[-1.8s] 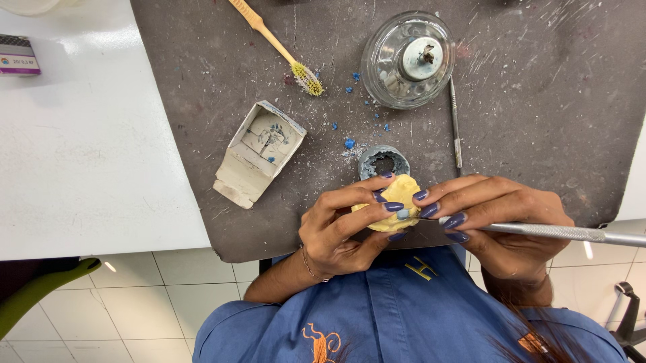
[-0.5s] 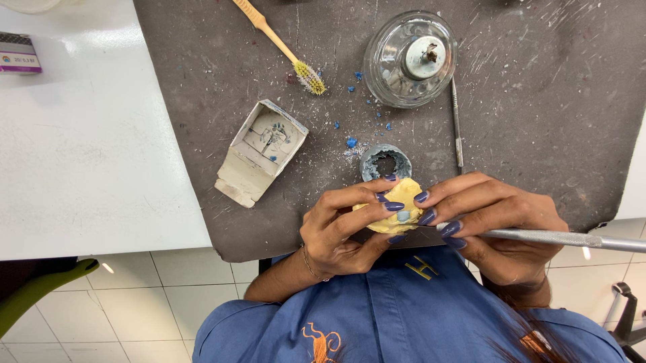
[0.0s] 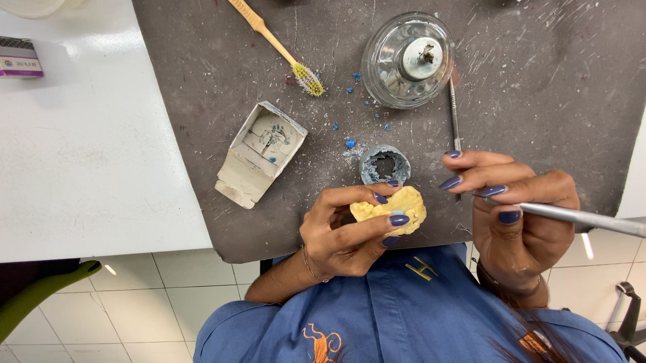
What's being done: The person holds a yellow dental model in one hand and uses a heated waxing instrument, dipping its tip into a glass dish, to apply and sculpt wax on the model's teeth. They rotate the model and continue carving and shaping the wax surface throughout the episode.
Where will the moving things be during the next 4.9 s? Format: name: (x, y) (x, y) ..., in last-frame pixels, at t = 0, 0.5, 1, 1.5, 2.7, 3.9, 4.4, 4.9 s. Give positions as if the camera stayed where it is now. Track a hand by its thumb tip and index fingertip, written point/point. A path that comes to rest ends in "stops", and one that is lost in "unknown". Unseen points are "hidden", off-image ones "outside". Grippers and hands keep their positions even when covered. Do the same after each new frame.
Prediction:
silver metal carving instrument: (560, 214) (535, 260) (536, 258) (536, 258) (537, 262) (538, 257) (535, 266) (531, 272)
left hand: (392, 232)/(390, 221) (398, 228)/(385, 205) (399, 228)/(389, 205) (400, 226)/(391, 206) (398, 230)/(391, 211) (399, 233)/(395, 210) (396, 230)/(385, 217) (395, 228)/(384, 218)
right hand: (511, 206)/(505, 188) (451, 239)/(469, 229) (447, 236)/(465, 227) (450, 234)/(467, 226) (449, 237)/(469, 229) (462, 238)/(479, 237) (457, 248)/(480, 236) (448, 247)/(472, 238)

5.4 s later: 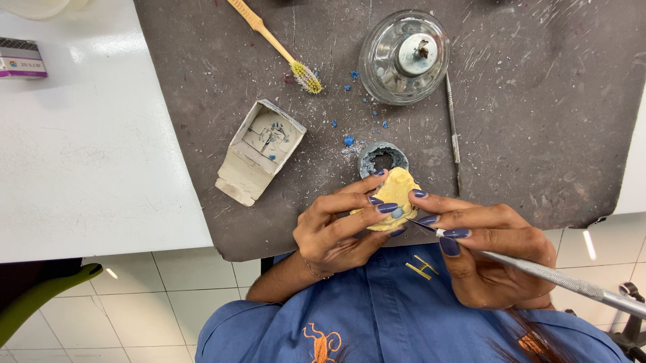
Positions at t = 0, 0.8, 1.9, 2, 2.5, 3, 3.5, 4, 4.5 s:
yellow dental model: (390, 200) (390, 198) (390, 196) (390, 195) (389, 194) (388, 193) (382, 200) (377, 187) (361, 182)
silver metal carving instrument: (530, 267) (524, 263) (516, 255) (519, 245) (520, 241) (525, 236) (561, 215) (541, 214) (517, 205)
left hand: (396, 228)/(381, 213) (396, 224)/(376, 207) (393, 222)/(378, 206) (394, 220)/(378, 205) (392, 219)/(376, 206) (389, 220)/(374, 203) (380, 217)/(367, 185) (376, 215)/(349, 181) (389, 206)/(342, 148)
right hand: (445, 242)/(473, 231) (439, 237)/(460, 225) (434, 235)/(453, 224) (440, 233)/(455, 222) (443, 233)/(455, 223) (444, 237)/(454, 225) (533, 229)/(502, 203) (488, 227)/(469, 204) (475, 220)/(453, 201)

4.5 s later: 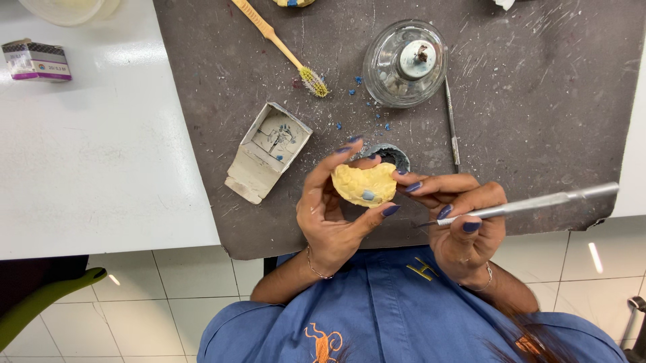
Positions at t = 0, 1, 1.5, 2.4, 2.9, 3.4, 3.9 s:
yellow dental model: (364, 185) (382, 203) (383, 199) (383, 209) stops
silver metal carving instrument: (517, 207) (494, 231) (491, 248) (461, 272) (467, 270) (473, 265) (473, 271)
left hand: (391, 208)/(346, 151) (352, 210)/(393, 154) (346, 186)/(392, 163) (361, 204)/(404, 175) (360, 204)/(402, 178) (367, 209)/(402, 176) (369, 211)/(402, 177)
right hand: (476, 221)/(454, 203) (457, 219)/(471, 206) (432, 222)/(458, 209) (405, 231)/(418, 218) (410, 231)/(428, 220) (409, 229)/(432, 216) (408, 230)/(427, 216)

